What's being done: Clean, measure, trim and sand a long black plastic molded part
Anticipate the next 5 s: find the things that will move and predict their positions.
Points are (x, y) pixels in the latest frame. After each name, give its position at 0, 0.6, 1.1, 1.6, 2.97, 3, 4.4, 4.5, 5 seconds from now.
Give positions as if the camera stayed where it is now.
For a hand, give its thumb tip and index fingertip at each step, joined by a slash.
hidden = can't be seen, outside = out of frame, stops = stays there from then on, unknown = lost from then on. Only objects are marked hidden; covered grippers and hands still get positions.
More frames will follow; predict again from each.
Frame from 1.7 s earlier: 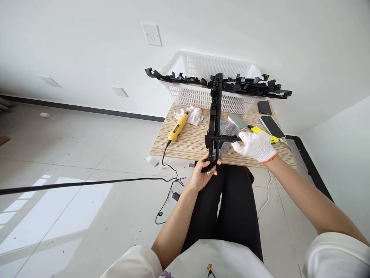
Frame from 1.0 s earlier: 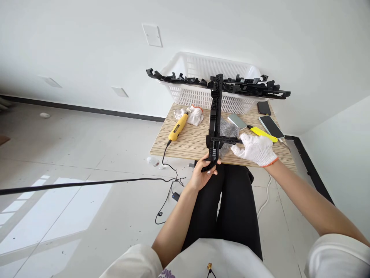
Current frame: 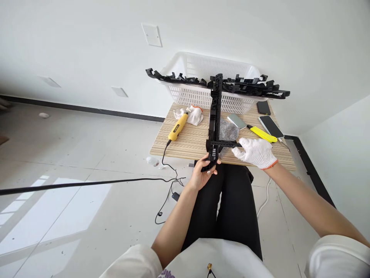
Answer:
black caliper: (227, 144) (227, 144) (227, 145) (227, 145) (228, 143) (228, 143) (229, 127) stops
right hand: (235, 146)/(244, 146) (232, 149)/(244, 146) (236, 147)/(244, 146) (236, 147)/(245, 146) (235, 147)/(246, 147) (235, 148)/(247, 147) (235, 132)/(247, 132) (234, 132)/(245, 131) (237, 131)/(245, 129)

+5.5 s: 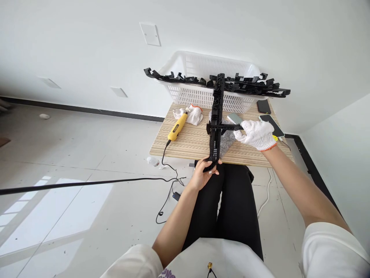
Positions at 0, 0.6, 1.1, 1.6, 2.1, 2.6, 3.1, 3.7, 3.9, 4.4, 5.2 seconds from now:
black caliper: (228, 127) (228, 127) (228, 127) (228, 127) (228, 113) (229, 113) (229, 113) (230, 110) (230, 110) (230, 111) (247, 103)
right hand: (238, 130)/(245, 129) (233, 131)/(244, 127) (237, 130)/(244, 128) (234, 131)/(243, 128) (233, 119)/(245, 117) (235, 117)/(244, 117) (235, 118)/(245, 117) (235, 116)/(246, 114) (236, 116)/(246, 114) (235, 117)/(246, 116) (244, 121)/(251, 112)

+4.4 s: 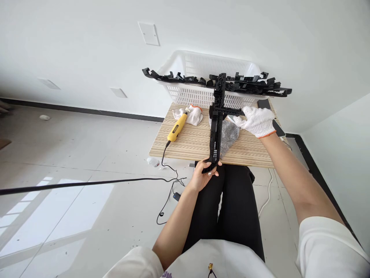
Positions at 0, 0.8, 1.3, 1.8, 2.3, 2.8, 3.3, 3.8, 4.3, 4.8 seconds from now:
long black plastic molded part: (217, 122) (217, 122) (217, 123) (216, 122) (215, 119) (212, 112) (213, 93) (207, 92) (215, 94) (216, 94)
black caliper: (230, 111) (248, 103) (238, 124) (232, 126) stops
yellow utility knife: (275, 138) (275, 138) (275, 138) (275, 138) (260, 131) (260, 133) (239, 140) (234, 143) stops
left hand: (211, 163)/(219, 158) (211, 163)/(219, 158) (212, 163)/(218, 159) (212, 162)/(215, 158) (215, 160)/(214, 152) (218, 153)/(212, 142) (214, 132)/(212, 134) (217, 139)/(214, 135) (198, 129)/(214, 138) (199, 129)/(215, 138)
right hand: (235, 117)/(247, 116) (244, 121)/(251, 112) (239, 137)/(244, 126) (237, 136)/(234, 125) (256, 131)/(257, 128) (259, 135)/(263, 131) (230, 145)/(234, 139) (233, 150)/(236, 143) (231, 153)/(233, 145) unknown

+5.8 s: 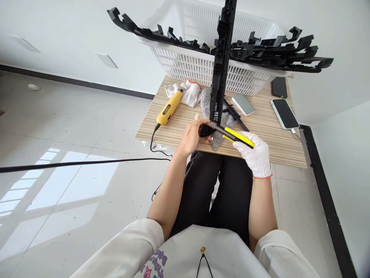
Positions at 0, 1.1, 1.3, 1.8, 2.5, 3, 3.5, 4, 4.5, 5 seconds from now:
long black plastic molded part: (221, 63) (222, 64) (222, 63) (223, 64) (226, 66) (225, 67) (225, 67) (225, 68) (224, 70) (219, 78)
yellow utility knife: (235, 135) (237, 134) (236, 135) (238, 135) (234, 140) (234, 139) (236, 135) (238, 136) (247, 132) (243, 140)
left hand: (198, 112)/(215, 125) (200, 113)/(214, 126) (200, 113)/(215, 126) (201, 113)/(215, 126) (201, 115)/(213, 129) (202, 115)/(213, 129) (202, 115)/(213, 129) (202, 115)/(213, 129) (212, 123)/(204, 121) (216, 125)/(209, 131)
right hand: (235, 143)/(237, 134) (234, 144)/(236, 135) (234, 145)/(236, 136) (234, 144)/(237, 136) (234, 145)/(236, 136) (234, 145)/(236, 136) (233, 145)/(235, 137) (234, 145)/(236, 136) (245, 140)/(247, 133) (242, 147)/(242, 138)

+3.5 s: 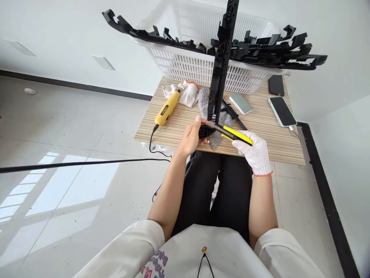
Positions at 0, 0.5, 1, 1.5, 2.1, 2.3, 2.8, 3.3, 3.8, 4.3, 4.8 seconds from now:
long black plastic molded part: (221, 66) (221, 68) (220, 70) (215, 77) (218, 79) (216, 82) (209, 88) (206, 95) (207, 100) stops
yellow utility knife: (234, 134) (236, 135) (245, 130) (242, 138) (241, 139) (237, 142) (234, 141) (237, 137) (232, 144) (233, 139) (231, 143)
left hand: (199, 114)/(211, 128) (200, 114)/(211, 128) (210, 122)/(201, 121) (213, 124)/(207, 130) (216, 126)/(213, 127) (215, 128)/(210, 123) (209, 120)/(205, 128) (211, 121)/(205, 125) (212, 124)/(207, 123) stops
right hand: (232, 144)/(233, 135) (233, 143)/(234, 135) (243, 138)/(245, 131) (240, 146)/(241, 137) (240, 147)/(241, 138) (237, 149)/(238, 139) (235, 147)/(236, 138) (236, 147)/(236, 138) (233, 149)/(233, 140) stops

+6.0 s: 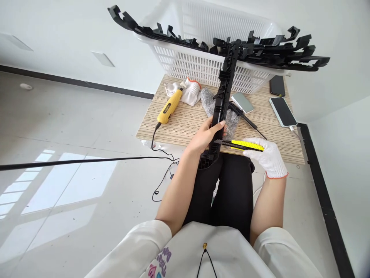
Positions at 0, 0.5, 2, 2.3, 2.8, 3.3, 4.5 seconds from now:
long black plastic molded part: (221, 105) (220, 103) (210, 105) (206, 105) (208, 105) (207, 106) (209, 108)
yellow utility knife: (243, 145) (242, 144) (239, 141) (240, 136) (241, 136) (239, 139) (242, 136)
left hand: (227, 121)/(224, 124) (220, 119)/(219, 121) (217, 119)/(212, 114) (215, 118)/(208, 114) (218, 118)/(213, 114) (216, 115)/(212, 115) (221, 118)/(215, 114)

